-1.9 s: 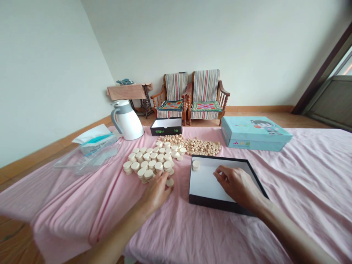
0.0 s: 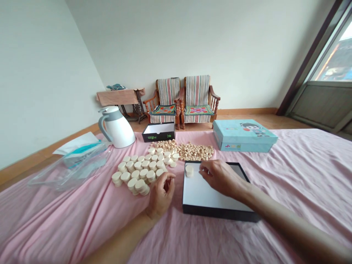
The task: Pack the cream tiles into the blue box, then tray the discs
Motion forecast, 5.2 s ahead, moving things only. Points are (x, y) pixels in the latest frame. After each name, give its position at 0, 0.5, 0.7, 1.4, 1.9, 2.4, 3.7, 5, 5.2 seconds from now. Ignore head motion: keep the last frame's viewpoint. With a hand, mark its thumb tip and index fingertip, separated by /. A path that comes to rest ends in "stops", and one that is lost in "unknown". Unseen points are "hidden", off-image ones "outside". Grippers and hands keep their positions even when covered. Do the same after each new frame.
cream round disc: hidden hidden hidden (171, 149) (173, 151) (175, 150) (201, 175) (198, 173) (196, 172)
left hand: (173, 180)/(175, 179) (172, 183)/(176, 182) (172, 183)/(176, 183) (172, 183)/(176, 183) (172, 183)/(176, 183) (172, 183)/(176, 183) (178, 184)/(180, 186) (180, 190)/(182, 193) (180, 191)/(183, 193)
right hand: (203, 171)/(204, 176) (177, 152)/(170, 149) (174, 155)/(167, 152) (173, 153)/(168, 149) (177, 153)/(169, 152) (177, 152)/(172, 149) (216, 192)/(203, 191) (210, 184)/(207, 184) (207, 184)/(203, 183)

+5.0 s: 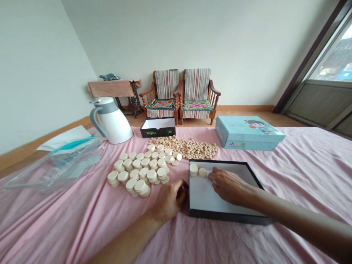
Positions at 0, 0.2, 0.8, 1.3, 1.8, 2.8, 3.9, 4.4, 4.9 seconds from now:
cream round disc: (179, 157) (179, 157) (179, 157) (179, 157) (176, 154) (176, 155) (209, 177) (205, 173) (201, 170)
right hand: (216, 184)/(212, 184) (214, 184)/(208, 183) (187, 152)/(179, 151) (180, 148)/(177, 149) (181, 157)/(175, 151) (179, 159)/(174, 155) (215, 181)/(208, 176) (209, 173)/(202, 176) (210, 172)/(205, 173)

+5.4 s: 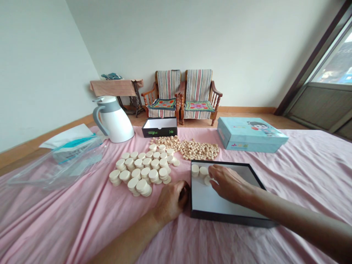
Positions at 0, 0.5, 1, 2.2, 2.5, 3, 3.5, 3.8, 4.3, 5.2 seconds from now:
cream round disc: (207, 180) (210, 176) (211, 177) (204, 170) (204, 170) hidden hidden hidden hidden hidden
cream round disc: hidden hidden (224, 203) (222, 201) (217, 191) (202, 170) (203, 170) (203, 170) (203, 170) hidden
left hand: (184, 195)/(188, 197) (184, 194)/(188, 197) (184, 194)/(188, 198) (185, 193)/(189, 197) (185, 193)/(188, 197) (184, 195)/(188, 197) (184, 194)/(187, 197) (184, 195)/(187, 198) (176, 188)/(182, 191) (178, 194)/(183, 194)
right hand: (214, 181)/(212, 179) (215, 186)/(214, 183) (210, 180)/(212, 179) (230, 209)/(219, 199) (222, 196)/(215, 189) (203, 170)/(204, 168) (213, 179)/(212, 181) (216, 176)/(217, 181) (181, 159)/(178, 155) (171, 167)/(172, 161)

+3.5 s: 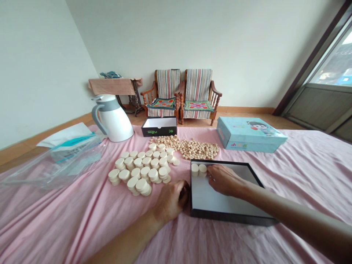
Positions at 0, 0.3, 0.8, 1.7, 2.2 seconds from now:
cream round disc: (177, 163) (177, 163) (177, 163) (170, 162) (170, 160)
left hand: (184, 193)/(187, 196) (183, 195)/(187, 197) (176, 187)/(181, 190) (177, 194)/(183, 194) (178, 194)/(183, 194)
right hand: (212, 178)/(211, 180) (215, 175)/(216, 180) (181, 159)/(178, 155) (170, 166)/(171, 160) (172, 164)/(173, 159)

